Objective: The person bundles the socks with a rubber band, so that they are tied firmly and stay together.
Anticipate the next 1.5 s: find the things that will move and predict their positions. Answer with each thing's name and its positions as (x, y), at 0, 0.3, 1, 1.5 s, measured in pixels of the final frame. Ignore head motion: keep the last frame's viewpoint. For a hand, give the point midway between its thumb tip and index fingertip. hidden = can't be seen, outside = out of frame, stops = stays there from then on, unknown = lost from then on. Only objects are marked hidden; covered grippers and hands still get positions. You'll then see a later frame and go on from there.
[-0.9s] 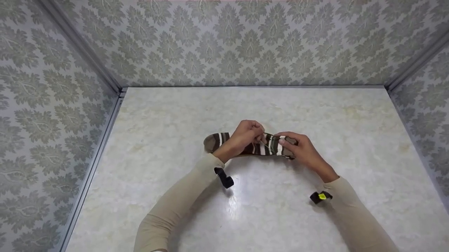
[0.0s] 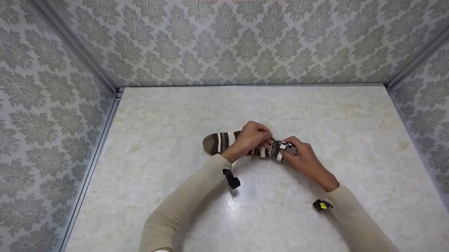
left hand: (268, 135) (268, 137) (254, 136) (216, 137)
right hand: (277, 147) (277, 141) (281, 138) (282, 140)

